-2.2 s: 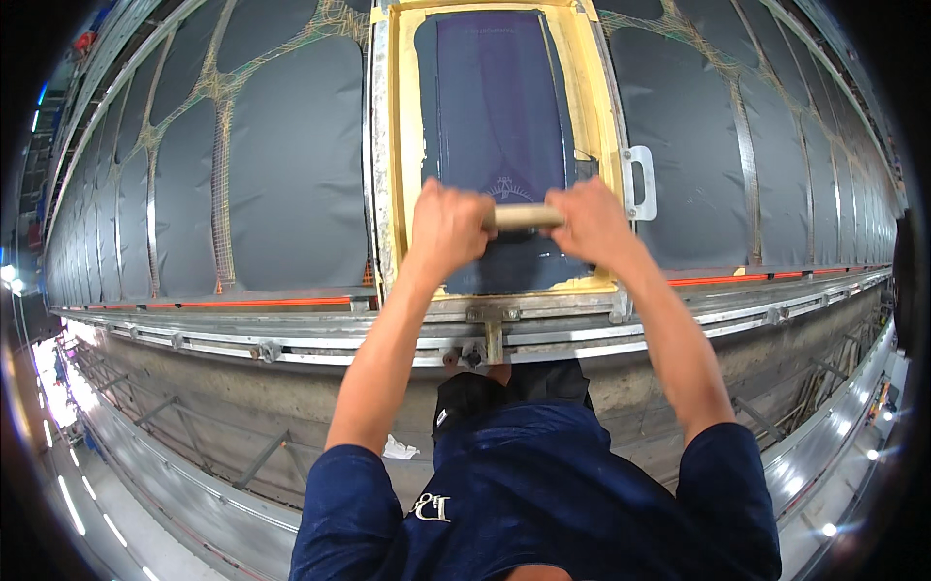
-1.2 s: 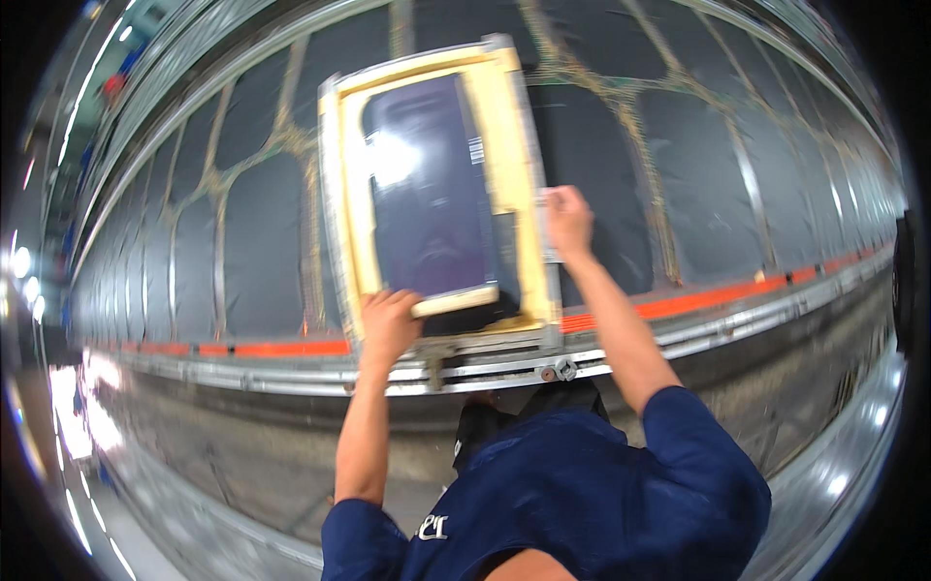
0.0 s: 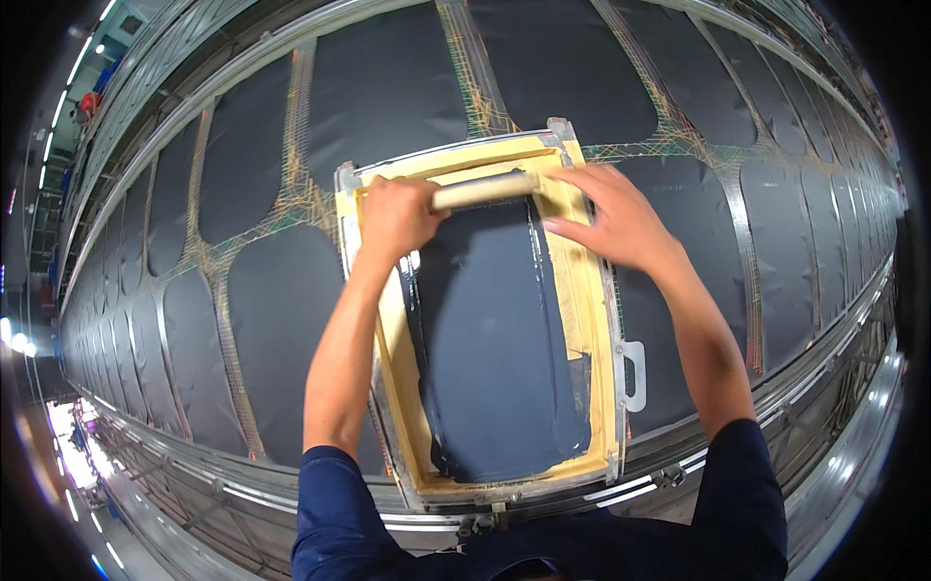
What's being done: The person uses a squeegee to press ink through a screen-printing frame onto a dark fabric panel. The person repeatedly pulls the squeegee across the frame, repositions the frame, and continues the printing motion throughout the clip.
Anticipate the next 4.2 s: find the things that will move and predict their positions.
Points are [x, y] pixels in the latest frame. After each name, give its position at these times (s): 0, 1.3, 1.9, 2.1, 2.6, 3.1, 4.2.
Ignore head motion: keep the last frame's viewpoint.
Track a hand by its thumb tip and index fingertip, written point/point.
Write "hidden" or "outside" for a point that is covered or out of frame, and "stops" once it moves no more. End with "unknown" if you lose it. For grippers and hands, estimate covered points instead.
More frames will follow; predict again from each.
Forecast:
wooden-handled squeegee: [468, 193] [515, 420] [470, 139] [469, 146] [513, 381] [520, 446] [335, 473]
yellow-taped screen-printing frame: [487, 320] [487, 320] [487, 320] [487, 320] [487, 320] [492, 322] [329, 351]
left hand: [440, 211]/[438, 195] [484, 430]/[478, 422] [440, 171]/[432, 146] [440, 181]/[432, 154] [479, 396]/[473, 388] [484, 455]/[488, 446] [309, 475]/[313, 466]
right hand: [555, 229]/[565, 181] [540, 427]/[549, 410] [500, 158]/[503, 137] [499, 169]/[506, 146] [538, 392]/[550, 374] [633, 305]/[638, 302] [414, 348]/[422, 342]

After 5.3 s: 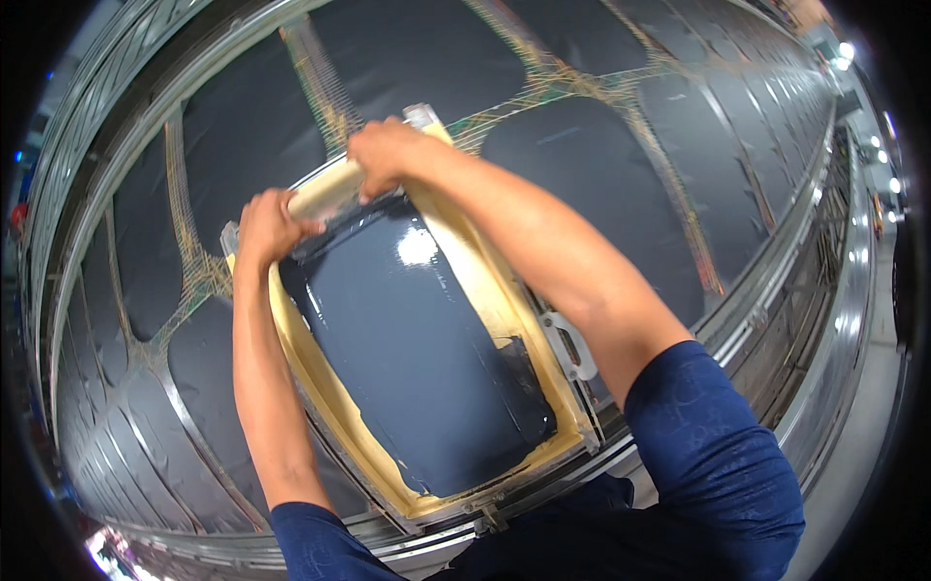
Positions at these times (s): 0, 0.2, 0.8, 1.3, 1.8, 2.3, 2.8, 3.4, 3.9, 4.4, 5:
wooden-handled squeegee: [327, 192] [367, 262] [470, 427] [333, 178] [357, 225] [480, 442] [481, 466] [320, 509] [326, 505] [205, 317] [216, 322]
yellow-taped screen-printing frame: [412, 334] [412, 334] [412, 334] [412, 334] [412, 334] [412, 334] [412, 350] [265, 400] [282, 394] stops
left hand: [322, 233]/[307, 205] [360, 302]/[341, 276] [451, 446]/[438, 438] [321, 215]/[306, 192] [342, 263]/[324, 234] [455, 458]/[447, 456] [449, 476]/[451, 471] [314, 520]/[307, 516] [309, 514]/[304, 503] [202, 338]/[191, 325] [217, 354]/[204, 332]
right hand: [372, 201]/[374, 175] [412, 272]/[414, 248] [501, 418]/[505, 404] [372, 184]/[370, 162] [396, 233]/[394, 209] [501, 446]/[502, 418] [555, 281]/[565, 280] [349, 382]/[358, 374] [363, 388]/[373, 380] [222, 338]/[215, 299] [241, 332]/[240, 309]

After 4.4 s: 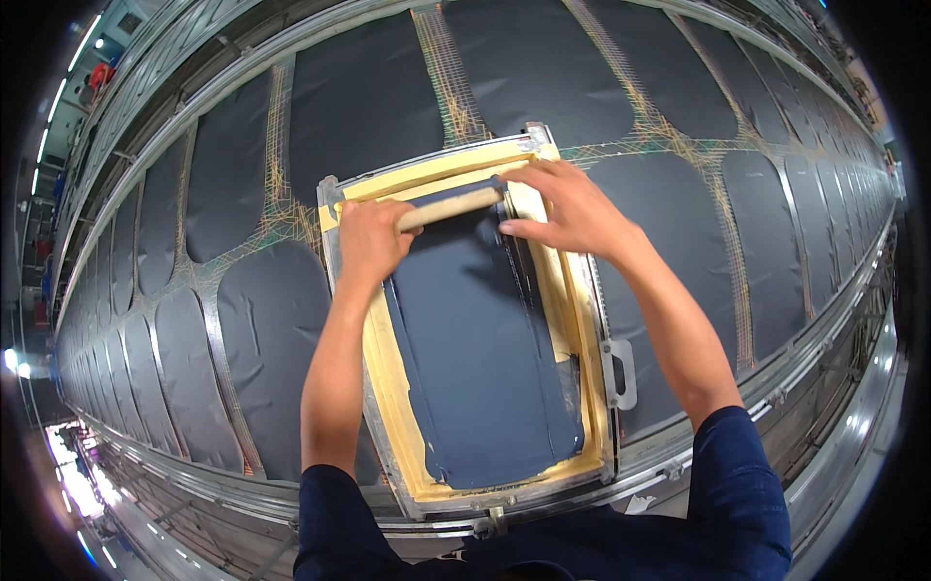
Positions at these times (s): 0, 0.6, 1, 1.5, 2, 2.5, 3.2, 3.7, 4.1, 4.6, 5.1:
wooden-handled squeegee: [436, 211] [456, 219] [505, 443] [462, 240] [436, 173] [504, 404] [505, 460] [321, 466] [338, 491] [275, 314] [260, 230]
yellow-taped screen-printing frame: [468, 327] [468, 327] [468, 327] [468, 327] [468, 327] [468, 327] [478, 330] [313, 350] stops
left hand: [415, 234]/[410, 215] [440, 256]/[428, 227] [485, 451]/[481, 446] [442, 269]/[432, 249] [428, 207]/[415, 182] [485, 420]/[477, 412] [469, 471]/[471, 457] [312, 476]/[309, 470] [317, 498]/[318, 487] [253, 331]/[254, 314] [252, 259]/[246, 235]
right hand: [513, 228]/[513, 186] [488, 239]/[492, 215] [530, 438]/[539, 430] [495, 255]/[500, 234] [472, 191]/[472, 168] [529, 409]/[538, 392] [618, 312]/[626, 318] [403, 361]/[413, 360] [397, 364]/[409, 364] [307, 331]/[318, 303] [283, 243]/[289, 219]

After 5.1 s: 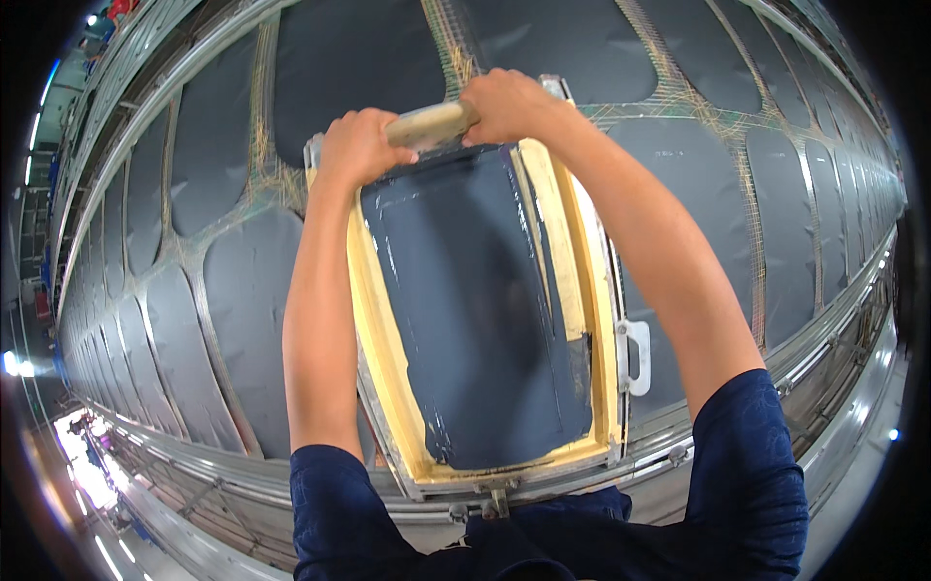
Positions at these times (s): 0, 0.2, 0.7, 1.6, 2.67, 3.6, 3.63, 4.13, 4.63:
wooden-handled squeegee: [429, 125] [445, 165] [512, 432] [438, 114] [523, 432] [318, 471] [321, 471] [295, 407] [243, 220]
yellow-taped screen-printing frame: [468, 290] [468, 290] [468, 290] [468, 290] [482, 297] [292, 349] [291, 349] [301, 340] [299, 351]
left hand: [412, 162]/[397, 131] [426, 203]/[411, 177] [484, 439]/[484, 432] [418, 147]/[405, 123] [486, 446]/[486, 436] [298, 475]/[299, 470] [300, 477]/[301, 471] [269, 417]/[271, 404] [230, 240]/[220, 231]
right hand: [470, 143]/[475, 117] [485, 181]/[493, 157] [546, 427]/[548, 421] [477, 129]/[477, 105] [635, 285]/[642, 278] [385, 344]/[398, 341] [384, 344]/[397, 341] [390, 356]/[404, 349] [595, 433]/[608, 422]

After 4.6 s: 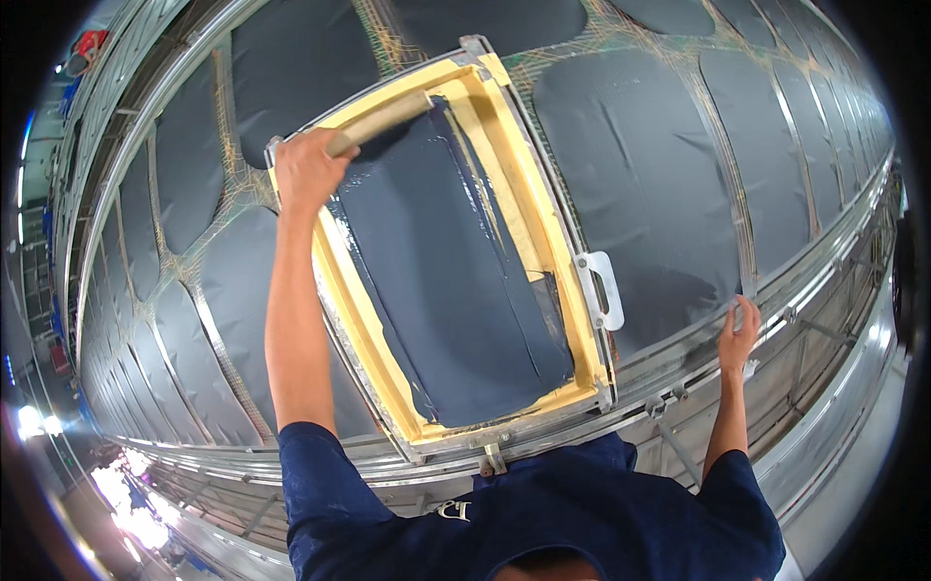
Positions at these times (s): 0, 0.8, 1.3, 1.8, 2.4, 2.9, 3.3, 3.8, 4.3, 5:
wooden-handled squeegee: [371, 126] [450, 403] [434, 416] [432, 411] [435, 416] [435, 417] [428, 417] [453, 393] [464, 405] [455, 443]
left hand: [351, 153]/[334, 144] [425, 424]/[432, 404] [418, 428]/[412, 416] [422, 425]/[412, 413] [424, 425]/[412, 414] [425, 424]/[411, 417] [420, 426]/[412, 416] [455, 407]/[430, 404] [442, 425]/[441, 408] [422, 455]/[425, 435]
right hand: [730, 307]/[737, 295] [770, 293]/[785, 308] [772, 303]/[783, 307] [769, 302]/[781, 301] [770, 302]/[781, 302] [771, 304]/[783, 301] [769, 306]/[783, 303] [744, 308]/[761, 318] [741, 309]/[763, 319] [749, 343]/[770, 345]

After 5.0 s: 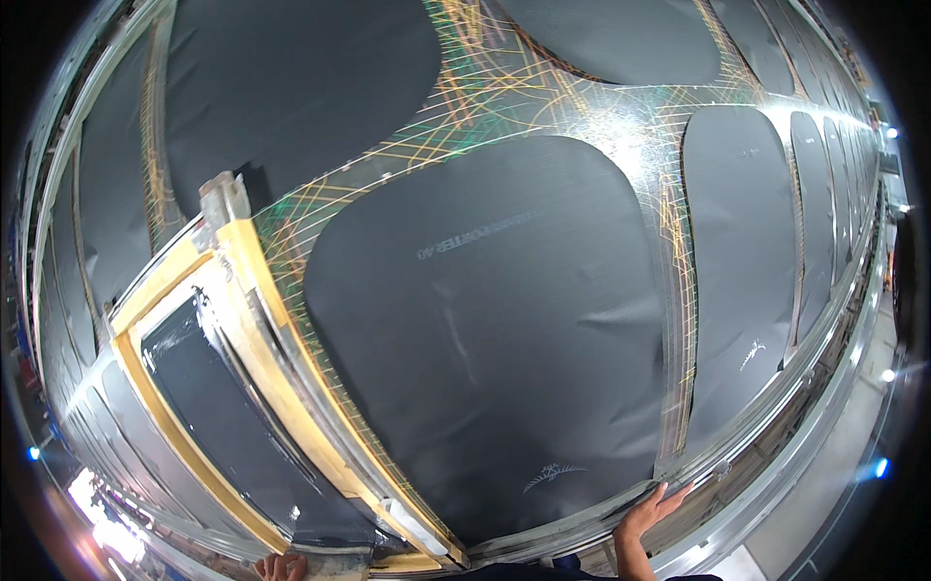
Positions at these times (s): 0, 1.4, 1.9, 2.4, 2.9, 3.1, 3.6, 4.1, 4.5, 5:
wooden-handled squeegee: [327, 562] [333, 545] [376, 524] [296, 524] [248, 510] [258, 508] [182, 433] [144, 370] [210, 427] [154, 279]
left hand: [301, 569]/[299, 557] [308, 537]/[327, 545] [356, 515]/[376, 525] [298, 540]/[287, 532] [271, 524]/[262, 521] [288, 523]/[278, 519] [207, 455]/[198, 448] [168, 392]/[162, 387] [200, 437]/[194, 424] [149, 325]/[139, 289]
right hand: [664, 486]/[691, 484] [596, 519]/[623, 505] [582, 546]/[596, 533] [600, 509]/[624, 494] [583, 497]/[596, 483] [581, 498]/[596, 484] [592, 499]/[603, 485] [589, 512]/[598, 499] [359, 548]/[330, 530] [182, 290]/[180, 245]

